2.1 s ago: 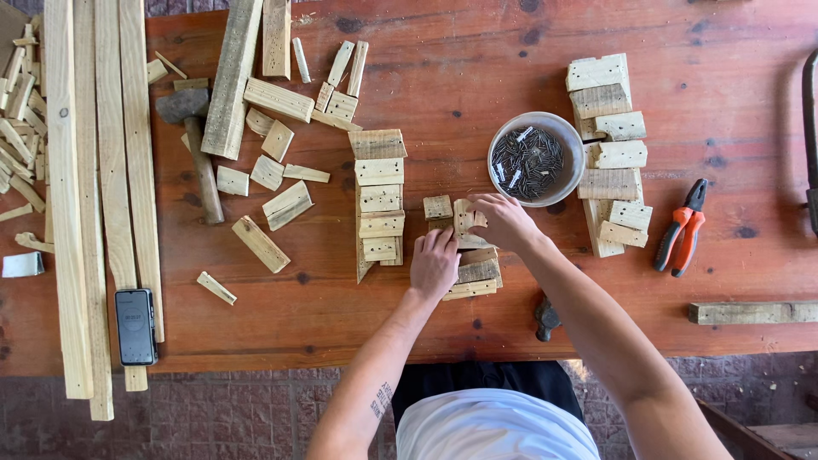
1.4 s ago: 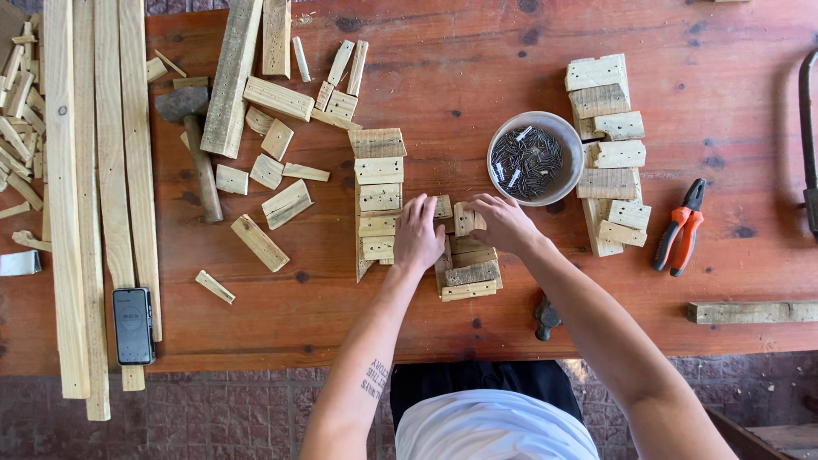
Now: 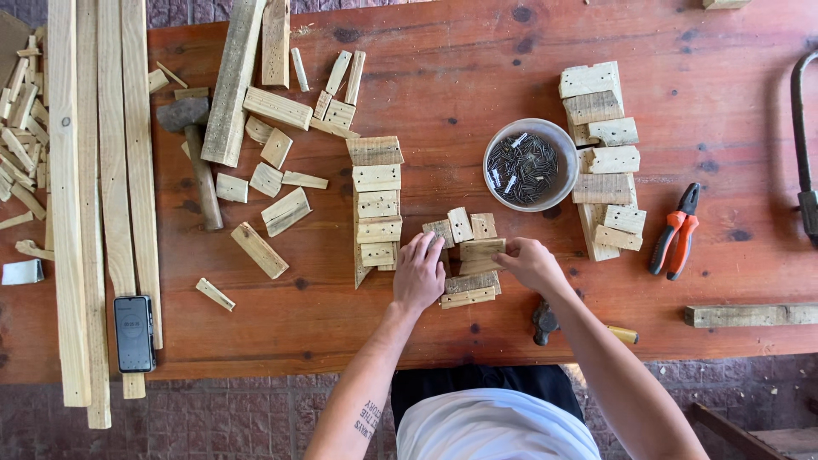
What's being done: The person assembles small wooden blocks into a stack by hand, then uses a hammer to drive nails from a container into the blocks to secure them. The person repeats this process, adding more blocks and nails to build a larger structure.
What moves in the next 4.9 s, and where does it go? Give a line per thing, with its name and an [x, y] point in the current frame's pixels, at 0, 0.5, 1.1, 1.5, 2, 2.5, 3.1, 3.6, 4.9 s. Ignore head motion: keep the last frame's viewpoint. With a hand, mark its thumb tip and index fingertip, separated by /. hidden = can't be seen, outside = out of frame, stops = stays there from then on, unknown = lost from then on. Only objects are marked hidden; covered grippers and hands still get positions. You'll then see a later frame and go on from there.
wide grained wooden slat: [481, 250] [470, 260] [464, 253] stops
narrow pale wooden slat: [478, 266] [471, 278] [468, 276] [467, 267] stops
left hand: [440, 263]/[443, 240] [452, 280]/[446, 269] [448, 282]/[445, 271] [441, 299]/[439, 287] [465, 319]/[438, 279] [459, 305]/[447, 285] [449, 300]/[445, 290] [447, 294]/[437, 276] [441, 274]/[437, 262]
right hand: [493, 259]/[502, 253] [490, 266]/[490, 261] [482, 264]/[492, 244] [486, 259]/[486, 256] [482, 262]/[484, 252] [488, 278]/[497, 265] [492, 286]/[493, 272] [485, 278]/[486, 261] [485, 262]/[490, 246]

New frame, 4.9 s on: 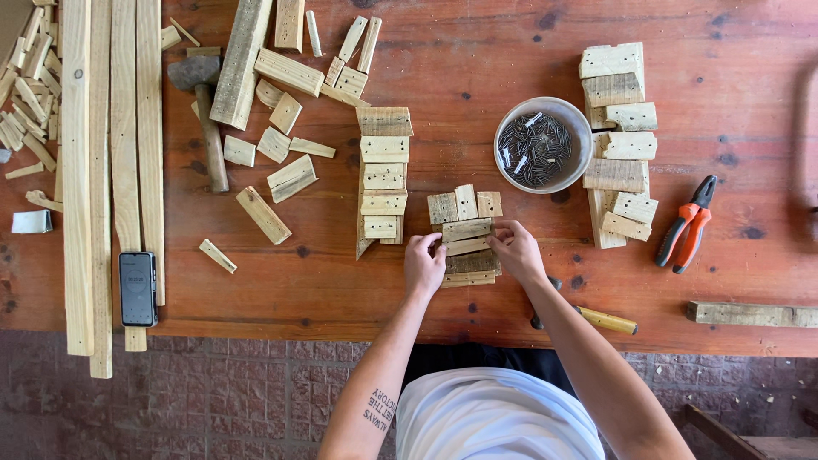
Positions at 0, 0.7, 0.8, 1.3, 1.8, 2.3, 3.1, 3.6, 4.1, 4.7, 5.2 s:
wide grained wooden slat: [467, 229] [465, 230] [465, 230] [468, 210] stops
narrow pale wooden slat: [468, 245] [467, 247] [466, 247] [470, 225] stops
left hand: [442, 250]/[439, 238] [442, 249]/[440, 237] [443, 248]/[440, 236] [435, 217]/[423, 207] [434, 227]/[421, 220] [445, 217]/[429, 209] [438, 262]/[427, 248] stops
right hand: [488, 242]/[495, 227] [485, 241]/[489, 226] [485, 242]/[489, 226] [499, 213]/[506, 201] [506, 216]/[510, 214] [515, 204]/[514, 202] [542, 190]/[544, 182] [555, 156]/[553, 156] [540, 156]/[535, 149] [539, 151]/[541, 148] [517, 163]/[512, 156]

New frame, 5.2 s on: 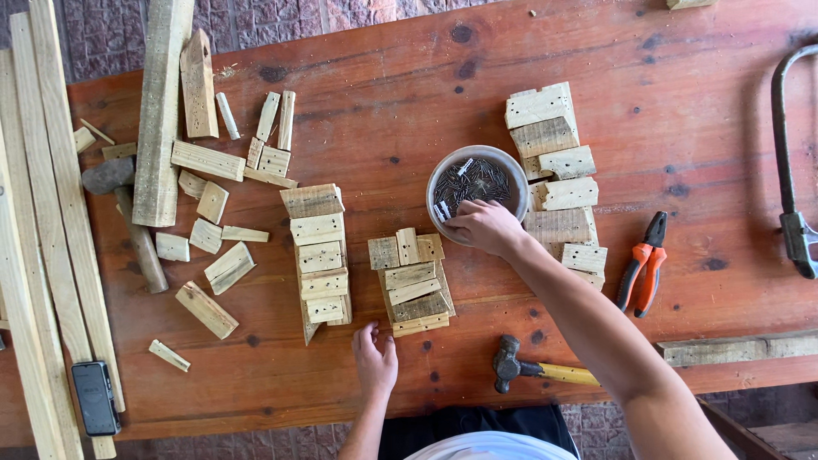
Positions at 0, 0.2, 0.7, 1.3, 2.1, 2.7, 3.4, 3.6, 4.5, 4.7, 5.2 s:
ball-peen hammer with yellow handle: [541, 371] [541, 371] [541, 371] [541, 371] [541, 371] [541, 371] [541, 373] [530, 369] [477, 316] [481, 316] [472, 313]
left hand: [387, 339]/[377, 323] [386, 338]/[376, 324] [387, 338]/[376, 325] [422, 333]/[421, 320] [421, 275]/[423, 272] [428, 277]/[432, 275] [430, 276]/[433, 271] [429, 278]/[426, 261] [435, 274]/[434, 272] [430, 274]/[430, 274] [426, 278]/[427, 279]
right hand: [450, 232]/[446, 223] [451, 231]/[452, 228] [460, 219]/[458, 216] [438, 320]/[438, 303] [526, 346]/[533, 334] [550, 357]/[555, 345] [523, 386]/[531, 365] [512, 375]/[518, 370] [465, 301]/[459, 314] [468, 300]/[462, 312] [457, 297]/[454, 312]

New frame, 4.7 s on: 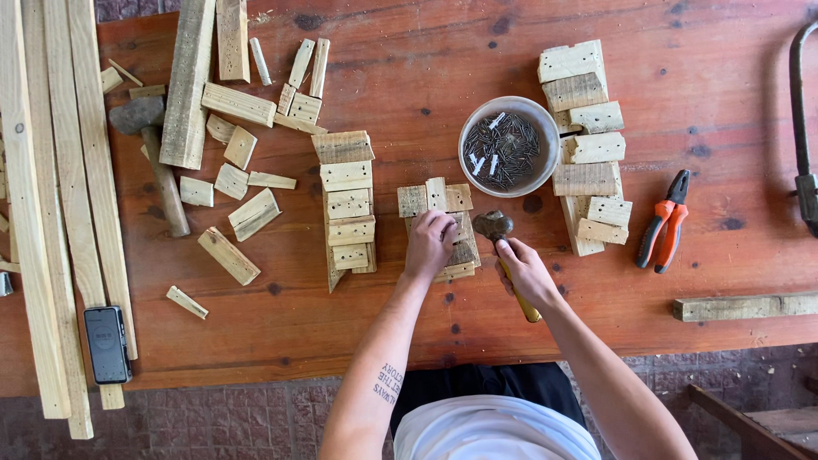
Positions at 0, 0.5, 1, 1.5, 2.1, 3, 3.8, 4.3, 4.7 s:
ball-peen hammer with yellow handle: [510, 262] [502, 257] [493, 257] [492, 259] [491, 257] [484, 258] [487, 264] [531, 272] [553, 289]
left hand: [457, 225]/[457, 225] [455, 226]/[456, 227] [456, 226]/[456, 227] [455, 227]/[456, 228] [451, 248]/[441, 232] [449, 249]/[441, 236] [448, 250]/[440, 235] [452, 237]/[451, 224] [456, 227]/[456, 226]
right hand: [501, 242]/[493, 256] [491, 237]/[486, 253] [483, 242]/[478, 254] [482, 247]/[476, 257] [481, 243]/[477, 256] [473, 242]/[474, 256] [477, 249]/[475, 268] [515, 276]/[531, 266] [530, 292]/[545, 275]

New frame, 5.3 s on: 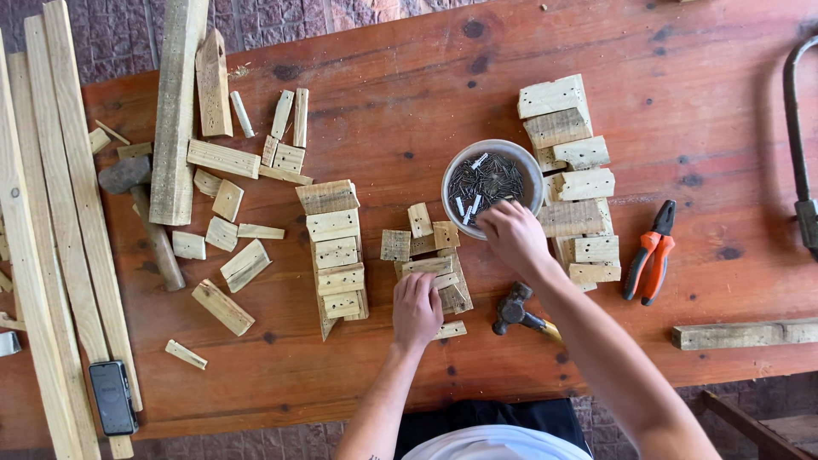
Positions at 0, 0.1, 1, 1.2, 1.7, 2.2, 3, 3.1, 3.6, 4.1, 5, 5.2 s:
left hand: [434, 290]/[436, 275] [435, 292]/[436, 278] [418, 291]/[417, 278] [396, 300]/[393, 288] [385, 321]/[383, 312] [390, 311]/[388, 301] [419, 307]/[422, 297] [426, 306]/[423, 286] [426, 306]/[425, 284] [422, 299]/[424, 282] stops
right hand: [479, 225]/[481, 222] [469, 211]/[470, 208] [462, 218]/[460, 208] [442, 248]/[438, 237] [417, 268]/[411, 260] [401, 287]/[401, 280] [430, 303]/[429, 293] [454, 274]/[453, 263] [477, 202]/[476, 195] [460, 194]/[456, 194] [458, 177]/[460, 172] [461, 183]/[466, 179]

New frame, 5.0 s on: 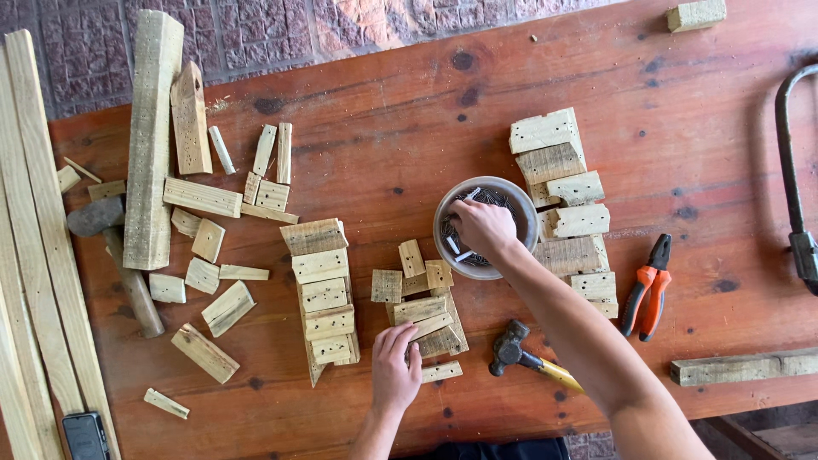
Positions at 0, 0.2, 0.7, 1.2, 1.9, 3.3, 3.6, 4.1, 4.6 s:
ball-peen hammer with yellow handle: [541, 365] [541, 365] [541, 365] [541, 365] [541, 365] [541, 365] [541, 365] [536, 370] [450, 346]
left hand: [415, 342]/[416, 326] [415, 343]/[417, 328] [414, 346]/[417, 330] [403, 356]/[405, 344] [398, 358]/[386, 332] [403, 318]/[402, 312] stops
right hand: [450, 217]/[452, 211] [454, 223]/[458, 218] [471, 234]/[467, 234] [471, 296]/[466, 288] [405, 321]/[404, 316] [415, 335]/[399, 326] [493, 350]/[489, 342] [524, 377]/[535, 356] [436, 340]/[440, 337]

